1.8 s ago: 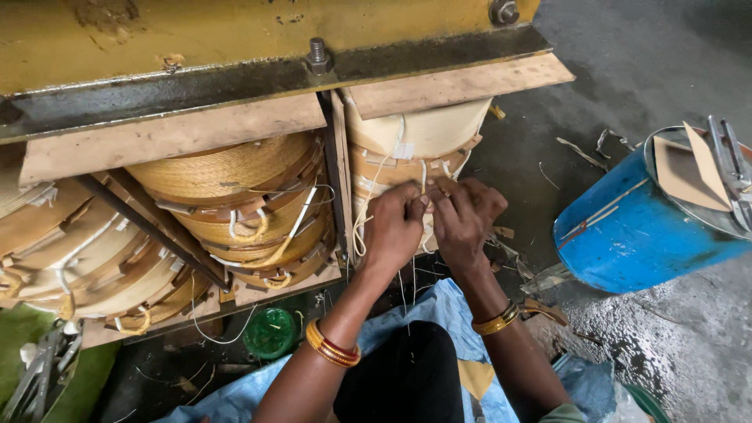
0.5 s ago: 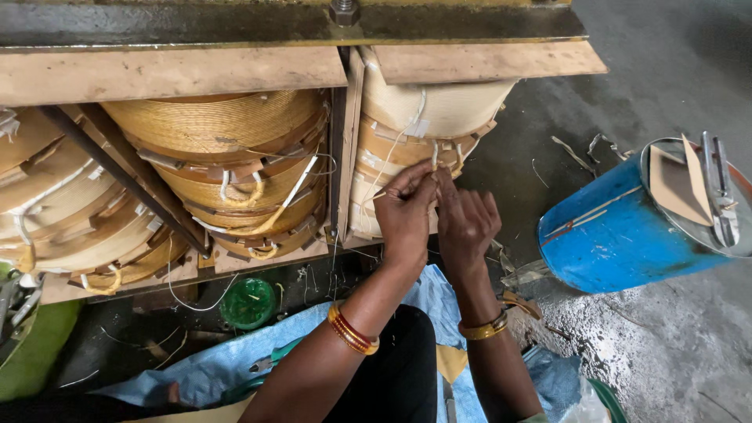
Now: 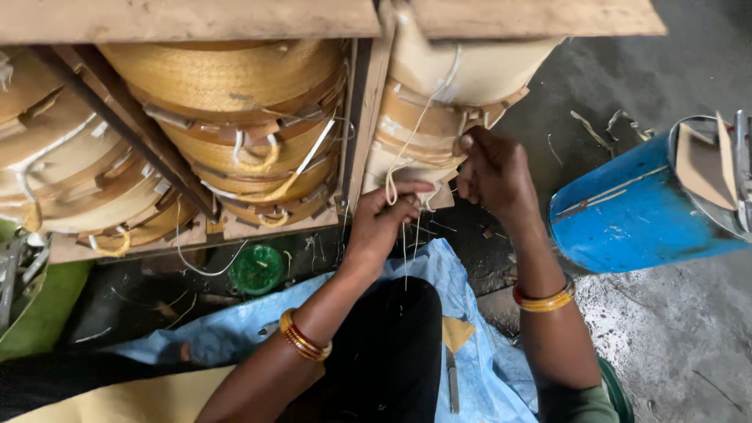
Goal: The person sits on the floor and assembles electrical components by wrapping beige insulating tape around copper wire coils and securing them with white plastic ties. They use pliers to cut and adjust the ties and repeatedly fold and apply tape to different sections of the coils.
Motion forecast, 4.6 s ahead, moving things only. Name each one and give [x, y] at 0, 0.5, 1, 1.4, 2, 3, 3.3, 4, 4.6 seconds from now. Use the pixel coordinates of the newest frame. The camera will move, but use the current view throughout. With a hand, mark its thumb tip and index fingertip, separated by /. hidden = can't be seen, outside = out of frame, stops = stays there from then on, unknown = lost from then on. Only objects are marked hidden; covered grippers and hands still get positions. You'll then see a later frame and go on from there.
teal-handled cutting pliers: [282, 319] [282, 319] [277, 313] [273, 309] [269, 299] outside outside outside outside
beige insulating paper sheet: [159, 397] [159, 397] outside outside outside stops
left hand: [413, 204]/[429, 188] [212, 340]/[213, 320] outside/[156, 421] [181, 409]/[184, 368] outside outside outside outside outside
right hand: [470, 137]/[462, 156] [425, 227]/[433, 211] [282, 327]/[278, 305] [277, 316]/[280, 296] [250, 311]/[248, 298] outside outside outside outside

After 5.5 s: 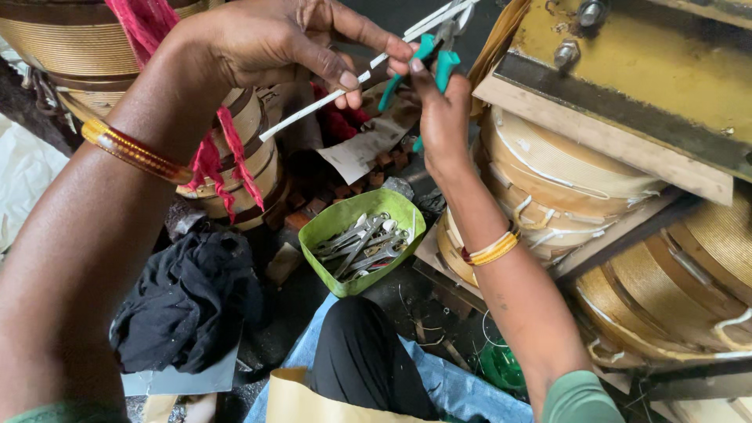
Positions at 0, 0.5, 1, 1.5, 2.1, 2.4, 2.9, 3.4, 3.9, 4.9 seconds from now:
teal-handled cutting pliers: [437, 53] [445, 53] [425, 68] [429, 74] [430, 80] [418, 75] [421, 72] [422, 97] [442, 384] outside
white insulating sleeve piece: [411, 38] [399, 37] [384, 54] [388, 56] [388, 59] [380, 63] [380, 65] [371, 76] [445, 381] outside
white insulating sleeve piece: [305, 112] [296, 106] [282, 127] [285, 127] [289, 132] [282, 137] [282, 141] [269, 153] [408, 373] outside
left hand: [350, 86]/[401, 58] [337, 80]/[386, 50] [314, 105]/[366, 68] [316, 104]/[364, 65] [317, 115]/[366, 77] [310, 120]/[360, 80] [313, 121]/[361, 84] [298, 132]/[345, 96] [379, 364]/[429, 384] outside
right hand: [416, 60]/[403, 54] [431, 41]/[416, 77] [397, 74]/[389, 60] [402, 79]/[394, 68] [405, 86]/[395, 67] [400, 83]/[389, 70] [399, 75]/[390, 94] [399, 104]/[396, 126] [440, 399]/[449, 376] outside

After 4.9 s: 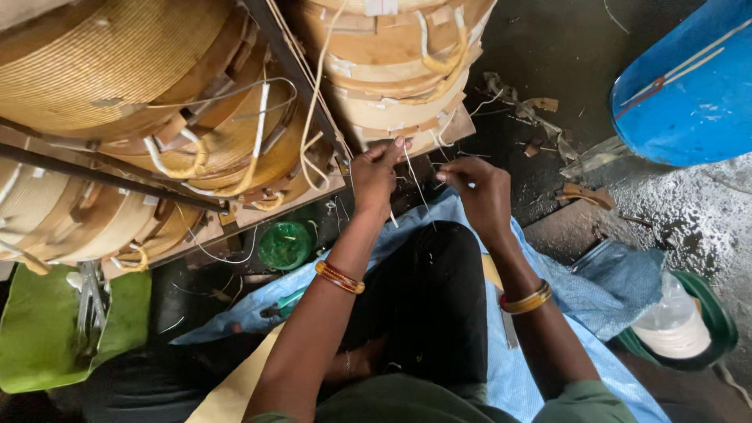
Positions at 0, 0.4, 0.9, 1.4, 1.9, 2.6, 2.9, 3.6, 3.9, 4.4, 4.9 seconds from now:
white insulating sleeve piece: [468, 184] [437, 269] [426, 271] [421, 210] [414, 182] [414, 170] [414, 169] [414, 173] [416, 174] [413, 158] [411, 153]
white insulating sleeve piece: [392, 217] [388, 212] [389, 212] [388, 209] [387, 206] [384, 208] [386, 207] [389, 201] [401, 204] [403, 222] [432, 226]
thin coil lead wire: [416, 182] [414, 201] [415, 198] [409, 158] [416, 207] [419, 206] [422, 201] [422, 204] [424, 204] [419, 194] [421, 205]
left hand: [401, 140]/[405, 149] [404, 142]/[408, 149] [405, 143]/[410, 149] [405, 172]/[413, 157] [412, 147]/[408, 145] [416, 162]/[413, 161] [411, 150]/[419, 147] [407, 143]/[412, 146] [413, 138]/[411, 138] [413, 154]/[426, 162] [397, 187]/[426, 174]
right hand: [442, 174]/[445, 165] [432, 245]/[434, 233] [425, 249]/[425, 237] [411, 173]/[428, 166] [409, 206]/[417, 196] [411, 202]/[406, 199] [417, 201]/[409, 197] [418, 205]/[414, 203] [420, 207]/[419, 210] [419, 207]/[418, 215] [414, 224]/[413, 214]

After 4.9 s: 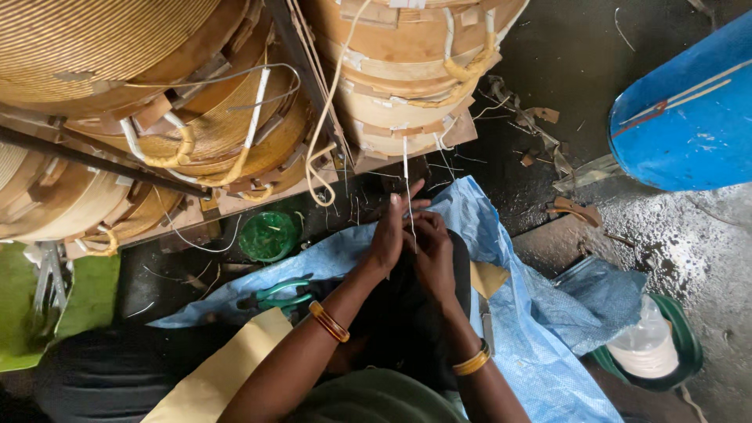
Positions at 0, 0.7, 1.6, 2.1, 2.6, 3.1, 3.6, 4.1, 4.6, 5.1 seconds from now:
white insulating sleeve piece: [421, 236] [460, 244] [427, 242] [427, 240] [427, 240] [430, 185] [435, 167] [435, 165] [434, 165] [441, 170]
left hand: [389, 193]/[419, 181] [428, 154]/[435, 156] [423, 156]/[431, 161] [423, 156]/[432, 161] [423, 156]/[432, 159] [430, 155]/[440, 152] [434, 157]/[434, 154] [436, 154]/[449, 155] [427, 152]/[445, 154] [440, 145]/[443, 151]
right hand: [403, 232]/[403, 222] [456, 224]/[455, 218] [426, 221]/[424, 216] [424, 219]/[422, 214] [427, 214]/[426, 209] [432, 162]/[446, 155] [433, 175]/[439, 172] [435, 166]/[426, 164] [435, 175]/[429, 170] [444, 188]/[435, 190]

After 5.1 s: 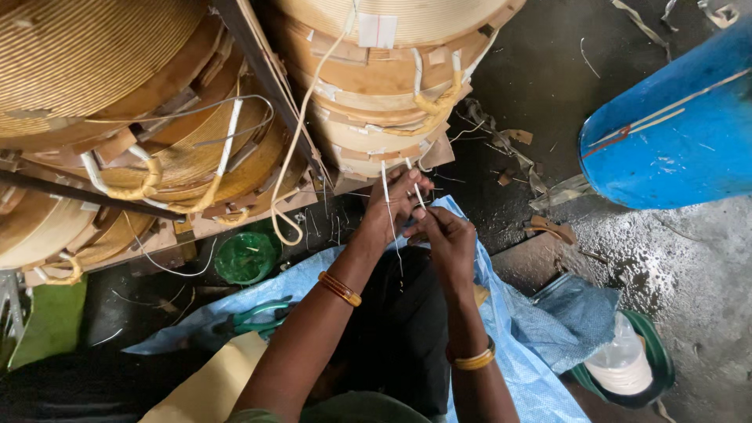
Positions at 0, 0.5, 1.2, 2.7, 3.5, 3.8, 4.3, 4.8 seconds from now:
white insulating sleeve piece: [418, 195] [414, 189] [410, 176] [403, 176] [402, 174] [400, 172] [400, 173] [403, 178]
thin coil lead wire: [396, 244] [396, 244] [396, 244] [396, 247] [436, 197] [441, 185] [376, 219] [385, 216]
left hand: [416, 170]/[420, 175] [407, 164]/[420, 171] [403, 165]/[415, 170] [383, 214]/[387, 208] [378, 188]/[391, 178] [389, 180]/[395, 171] [382, 180]/[397, 171] [385, 185]/[401, 174]
right hand: [421, 213]/[413, 214] [418, 216]/[408, 216] [413, 204]/[404, 202] [403, 192]/[398, 186] [407, 190]/[394, 188] [405, 187]/[392, 190] [404, 185]/[392, 189] [393, 203]/[415, 188]

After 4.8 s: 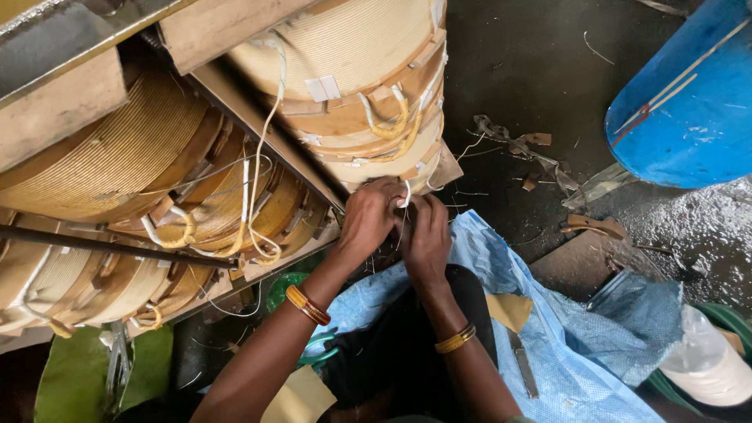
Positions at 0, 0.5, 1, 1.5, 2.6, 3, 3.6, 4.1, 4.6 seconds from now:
thin coil lead wire: [401, 233] [416, 225] [432, 251] [421, 237] [405, 213] [418, 228] [419, 229] [418, 207] hidden
right hand: [400, 217]/[418, 200] [409, 204]/[401, 211] [399, 212]/[412, 198] [418, 201]/[411, 218] [407, 204]/[412, 206] [426, 207]/[444, 190] [421, 209]/[432, 202] [430, 199]/[420, 221] [433, 192]/[428, 213]

